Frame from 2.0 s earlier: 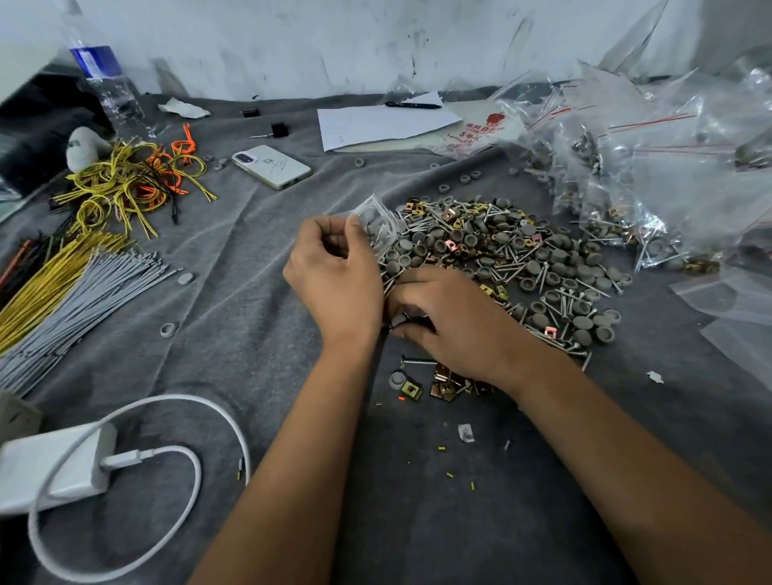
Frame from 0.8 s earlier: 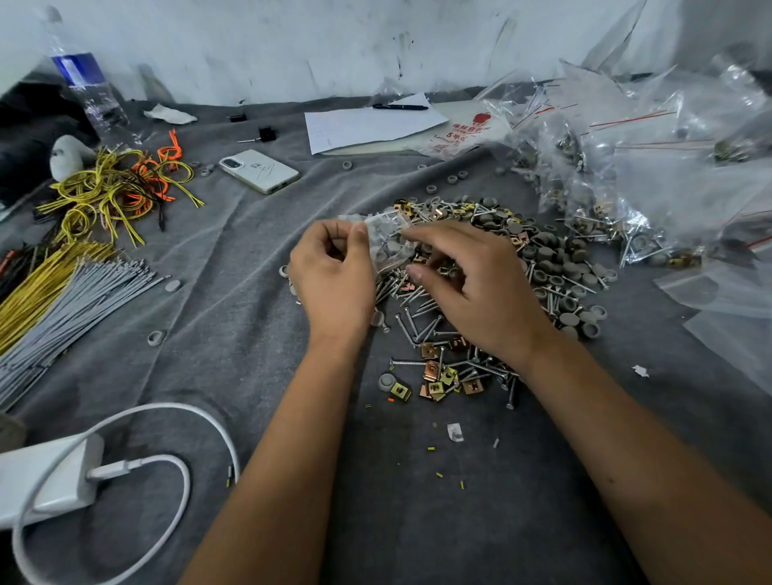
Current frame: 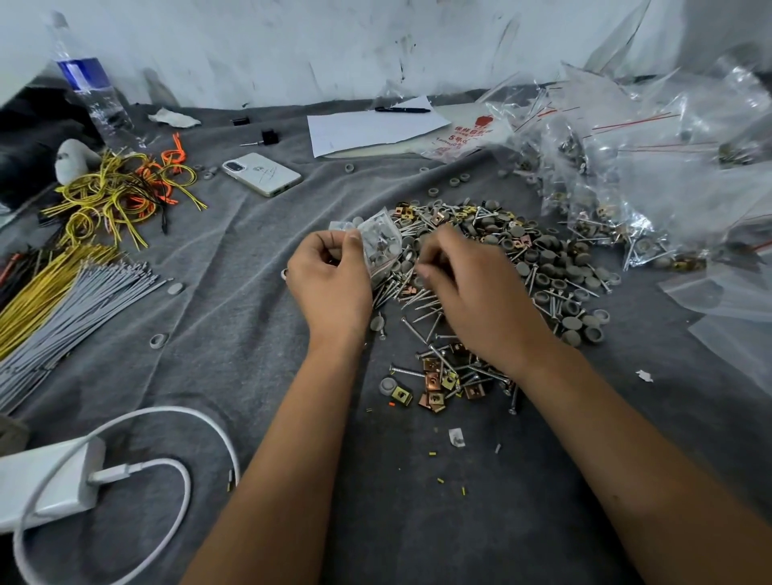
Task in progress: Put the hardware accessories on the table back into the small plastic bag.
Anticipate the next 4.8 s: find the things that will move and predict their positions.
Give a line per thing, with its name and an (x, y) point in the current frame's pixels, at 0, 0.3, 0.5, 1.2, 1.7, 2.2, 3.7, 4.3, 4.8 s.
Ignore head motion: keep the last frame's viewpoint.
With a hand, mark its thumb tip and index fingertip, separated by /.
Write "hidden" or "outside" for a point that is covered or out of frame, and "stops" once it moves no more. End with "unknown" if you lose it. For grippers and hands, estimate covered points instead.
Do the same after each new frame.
small clear zip bag: (376, 242) (391, 244) (394, 245) (394, 249) (395, 249) (417, 250) (419, 252) (405, 254) (404, 254)
long silver screw: (408, 372) (408, 372) (408, 372) (404, 362) (400, 277) hidden hidden hidden hidden
left hand: (348, 230)/(355, 244) (405, 244)/(409, 255) (412, 243)/(413, 255) (369, 234)/(375, 246) (371, 235)/(377, 246) (408, 239)/(410, 252) (410, 243)/(411, 254) (384, 236)/(390, 247) (377, 234)/(383, 247)
right hand: (417, 267)/(420, 265) (431, 261)/(417, 248) (427, 269)/(423, 253) (390, 375)/(403, 360) (411, 279)/(413, 280) (429, 269)/(430, 255) (432, 268)/(431, 256) (436, 287)/(438, 274) (441, 275)/(442, 270)

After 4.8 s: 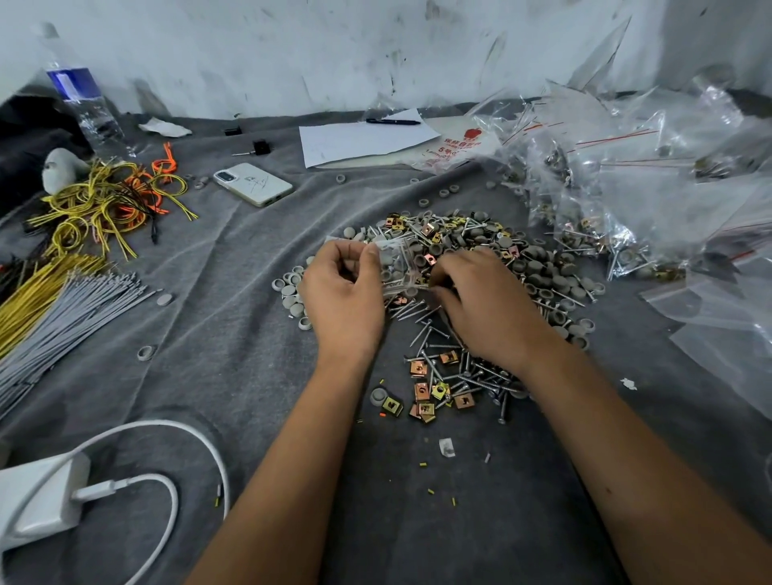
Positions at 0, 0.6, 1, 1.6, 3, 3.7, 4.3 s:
small clear zip bag: (394, 265) (408, 262) (405, 270) (382, 267) (419, 278) (407, 269) (411, 276)
left hand: (367, 245)/(374, 258) (396, 250)/(398, 259) (380, 247)/(387, 257) (353, 242)/(361, 256) (400, 252)/(403, 265) (379, 247)/(384, 259) (395, 251)/(399, 261)
right hand: (431, 285)/(432, 280) (418, 283)/(421, 272) (431, 270)/(427, 259) (425, 304)/(436, 295) (500, 258)/(506, 240) (440, 275)/(434, 266) (421, 281)/(421, 265)

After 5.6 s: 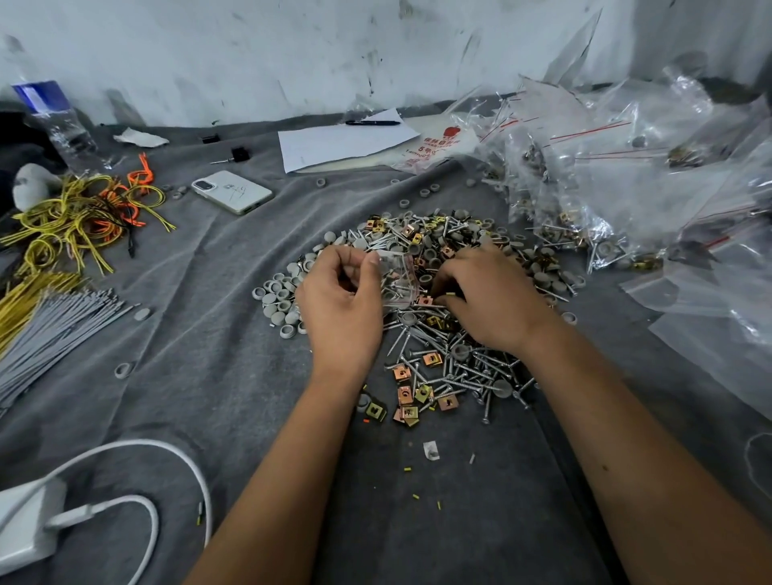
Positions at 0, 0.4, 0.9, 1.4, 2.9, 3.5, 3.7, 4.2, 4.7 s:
small clear zip bag: (396, 280) (394, 279) (393, 276) (390, 274) (395, 276) (397, 280) (397, 278) (393, 264) (372, 259)
left hand: (370, 253)/(375, 265) (370, 253)/(375, 266) (366, 252)/(372, 265) (363, 251)/(368, 264) (371, 253)/(374, 266) (369, 254)/(375, 266) (370, 253)/(375, 266) (375, 247)/(376, 264) (339, 243)/(345, 255)
right hand: (436, 293)/(431, 286) (423, 270)/(418, 257) (426, 261)/(423, 251) (408, 298)/(420, 296) (426, 293)/(469, 278) (449, 287)/(457, 285) (455, 272)/(453, 272) (414, 250)/(411, 242) (447, 248)/(442, 239)

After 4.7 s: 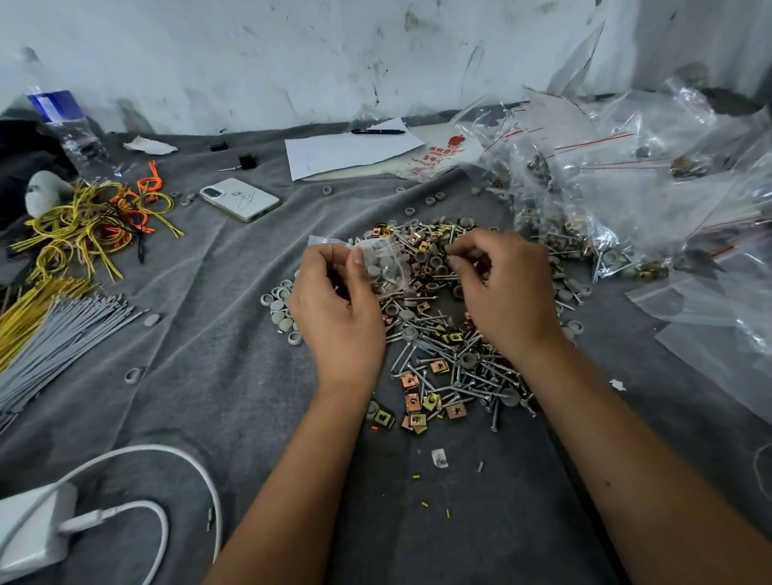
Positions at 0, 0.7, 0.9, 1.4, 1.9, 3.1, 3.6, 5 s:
small clear zip bag: (381, 267) (385, 272) (387, 272) (392, 274) (397, 276) (420, 272) (381, 277) (409, 285)
silver screw: hidden hidden hidden (425, 266) (443, 247) hidden hidden hidden
left hand: (349, 251)/(355, 263) (355, 251)/(359, 262) (357, 252)/(361, 264) (362, 252)/(365, 265) (370, 256)/(375, 266) (427, 271)/(431, 263) (338, 247)/(373, 250) (373, 248)/(408, 258)
right hand: (454, 256)/(449, 247) (415, 313)/(417, 303) (424, 316)/(415, 291) (422, 277)/(421, 263) (433, 258)/(440, 243) (448, 228)/(446, 224) (416, 270)/(418, 297) (425, 255)/(425, 259)

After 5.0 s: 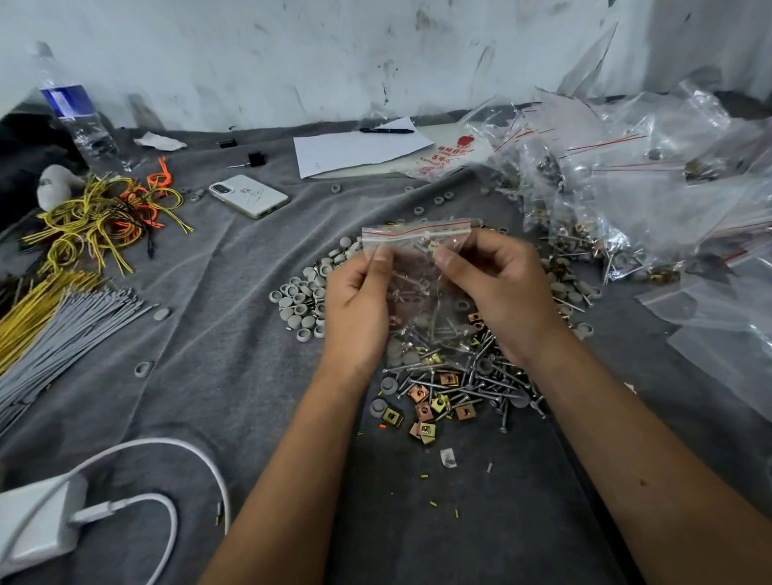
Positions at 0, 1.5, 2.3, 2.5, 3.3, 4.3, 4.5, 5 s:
small clear zip bag: (420, 283) (415, 270) (430, 298) (431, 298) (432, 322) (435, 306) (436, 301) (432, 320)
left hand: (384, 246)/(420, 257) (369, 246)/(411, 253) (411, 254)/(409, 255) (411, 258)/(408, 257) (427, 283)/(423, 283) (398, 276)/(400, 282) (393, 274)/(395, 280) (416, 276)/(410, 274)
right hand: (437, 254)/(436, 258) (458, 241)/(454, 259) (455, 239)/(447, 247) (447, 246)/(440, 256) (430, 269)/(442, 299) (469, 238)/(462, 263) (475, 233)/(464, 256) (422, 277)/(428, 266)

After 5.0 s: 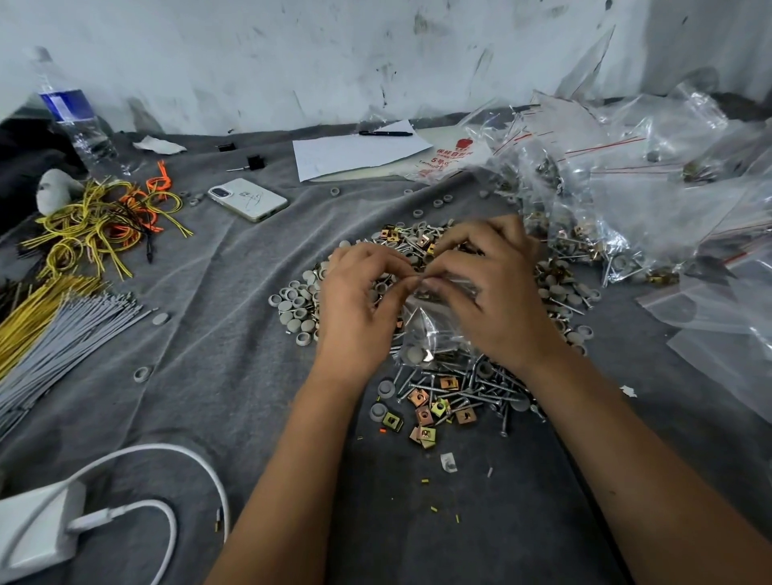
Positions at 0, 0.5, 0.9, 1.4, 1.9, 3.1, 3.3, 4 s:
small clear zip bag: (432, 323) (431, 317) (429, 319) (428, 322) (430, 322) (431, 309) stops
left hand: (415, 280)/(409, 278) (396, 273)/(399, 272) (404, 275)/(400, 275) (409, 283)/(404, 282) (408, 285)/(403, 285) (390, 272)/(393, 275) (388, 269)/(388, 275) (382, 266)/(389, 274)
right hand: (421, 281)/(427, 269) (435, 275)/(440, 267) (435, 276)/(439, 268) (429, 278)/(436, 275) (434, 273)/(442, 271) (463, 253)/(461, 253) (466, 250)/(464, 251) (455, 251)/(447, 252)

